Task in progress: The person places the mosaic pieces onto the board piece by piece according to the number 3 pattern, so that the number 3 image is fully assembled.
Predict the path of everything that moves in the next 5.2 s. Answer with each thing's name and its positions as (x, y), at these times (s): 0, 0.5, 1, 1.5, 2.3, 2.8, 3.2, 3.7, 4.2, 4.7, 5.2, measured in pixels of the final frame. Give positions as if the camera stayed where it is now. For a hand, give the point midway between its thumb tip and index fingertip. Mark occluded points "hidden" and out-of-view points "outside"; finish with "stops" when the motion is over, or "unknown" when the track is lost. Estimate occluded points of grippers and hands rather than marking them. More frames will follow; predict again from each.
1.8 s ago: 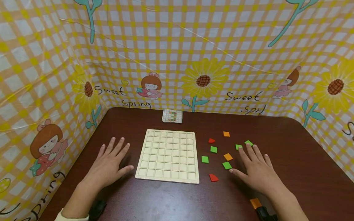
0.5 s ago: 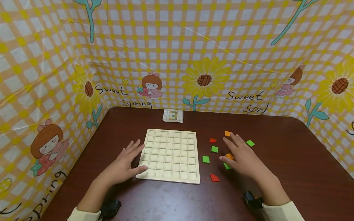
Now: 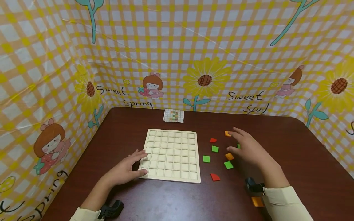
orange square tile: (227, 134) (227, 134) (227, 134) (228, 134) (228, 134) (228, 134) (227, 133) (218, 129) (200, 127) (185, 129) (175, 131)
right hand: (236, 140) (235, 135) (237, 129) (237, 132) (236, 132) (236, 133) (235, 132) (225, 128) (209, 126) (195, 127) (184, 130)

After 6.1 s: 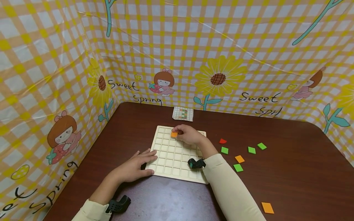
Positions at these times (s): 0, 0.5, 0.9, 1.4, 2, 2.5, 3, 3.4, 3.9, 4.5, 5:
green square tile: (262, 146) (262, 146) (262, 146) (262, 146) (262, 146) (262, 146) (262, 146) (262, 146) (262, 148) (261, 145) (249, 140)
right hand: (183, 134) (183, 135) (182, 136) (188, 131) (220, 130) (254, 136) (270, 141) (267, 143) (269, 146) (266, 143) (255, 138)

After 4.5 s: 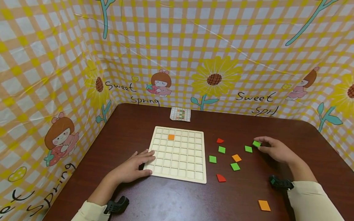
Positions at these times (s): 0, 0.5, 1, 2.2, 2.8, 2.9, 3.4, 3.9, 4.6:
green square tile: (257, 144) (245, 139) (231, 136) (203, 132) (188, 133) (185, 133) (179, 137) stops
right hand: (263, 142) (252, 137) (238, 134) (212, 131) (197, 132) (195, 132) (188, 135) stops

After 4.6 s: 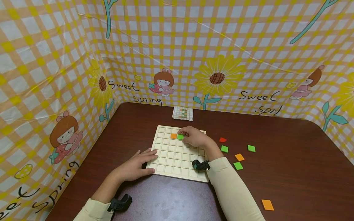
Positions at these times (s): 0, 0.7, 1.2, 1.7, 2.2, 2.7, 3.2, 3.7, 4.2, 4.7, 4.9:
right hand: (189, 136) (203, 130) (227, 134) (231, 140) (231, 141) (229, 141) stops

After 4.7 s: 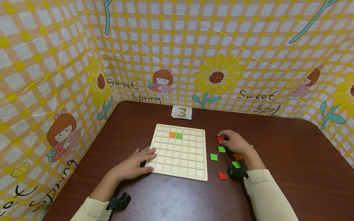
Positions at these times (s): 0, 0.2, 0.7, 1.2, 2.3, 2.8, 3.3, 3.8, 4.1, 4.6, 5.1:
red quarter-circle tile: (220, 139) (220, 138) (210, 134) (197, 132) (186, 136) stops
right hand: (227, 139) (227, 138) (218, 133) (205, 132) (194, 136) (195, 134) (209, 134) (228, 142) (229, 146) stops

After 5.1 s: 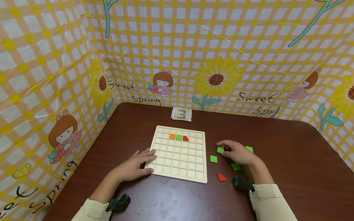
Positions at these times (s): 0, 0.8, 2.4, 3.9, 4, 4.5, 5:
green square tile: (220, 150) (203, 143) (185, 144) stops
green square tile: (213, 159) (213, 159) (213, 159) (213, 159) (214, 158) (213, 156) (204, 151)
right hand: (227, 148) (211, 142) (193, 143) (221, 157) (221, 157) (220, 156) (212, 150)

